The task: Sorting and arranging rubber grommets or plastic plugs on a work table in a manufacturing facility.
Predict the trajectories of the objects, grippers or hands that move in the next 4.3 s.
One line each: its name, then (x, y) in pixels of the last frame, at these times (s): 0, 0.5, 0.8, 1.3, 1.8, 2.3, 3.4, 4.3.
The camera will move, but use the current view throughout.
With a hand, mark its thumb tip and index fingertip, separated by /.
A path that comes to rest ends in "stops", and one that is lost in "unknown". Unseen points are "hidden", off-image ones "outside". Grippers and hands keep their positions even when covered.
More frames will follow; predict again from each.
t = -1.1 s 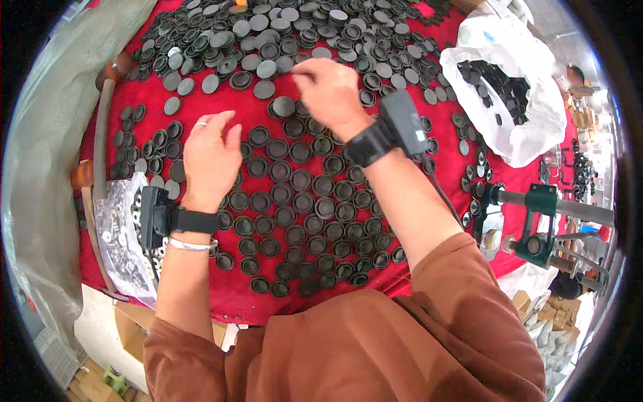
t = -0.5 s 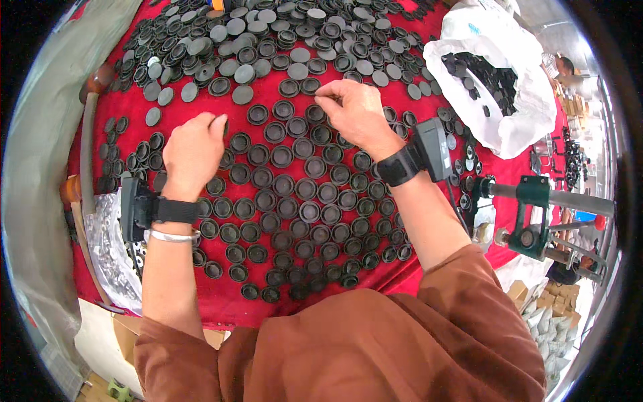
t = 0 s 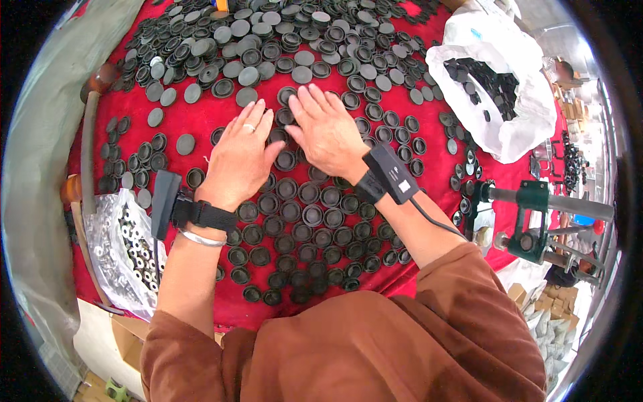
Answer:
black round plastic cap: hidden hidden (344, 130) (344, 130) (344, 130) (335, 131) (357, 123) hidden
black round plastic cap: hidden (354, 89) (354, 89) (353, 88) (374, 94) (374, 94) (374, 94) hidden
left hand: (274, 143)/(269, 110) (297, 142)/(293, 98) (297, 149)/(295, 105) (313, 144)/(308, 100) (344, 148)/(339, 101) (328, 153)/(327, 107) (316, 141)/(311, 94) (334, 156)/(335, 110)
right hand: (290, 128)/(295, 99) (307, 133)/(313, 98) (349, 106)/(350, 99) (347, 89)/(353, 77) (429, 127)/(430, 118) (336, 145)/(344, 130) (355, 129)/(364, 117) (345, 160)/(346, 128)

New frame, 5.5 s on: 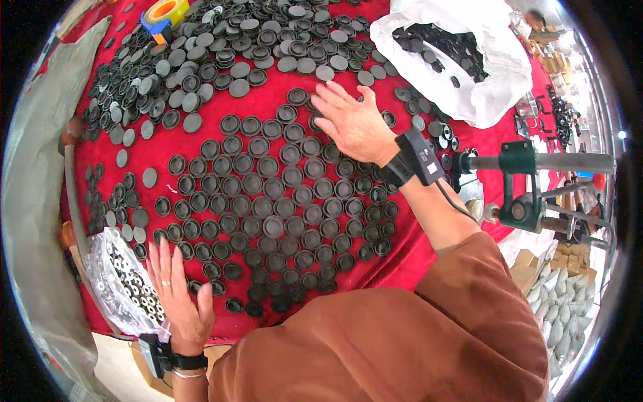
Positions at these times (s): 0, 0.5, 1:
left hand: (205, 281)/(176, 246) (228, 295)/(185, 273) (246, 282)/(189, 257)
right hand: (321, 120)/(318, 97) (296, 124)/(297, 97) (278, 222)/(252, 184)

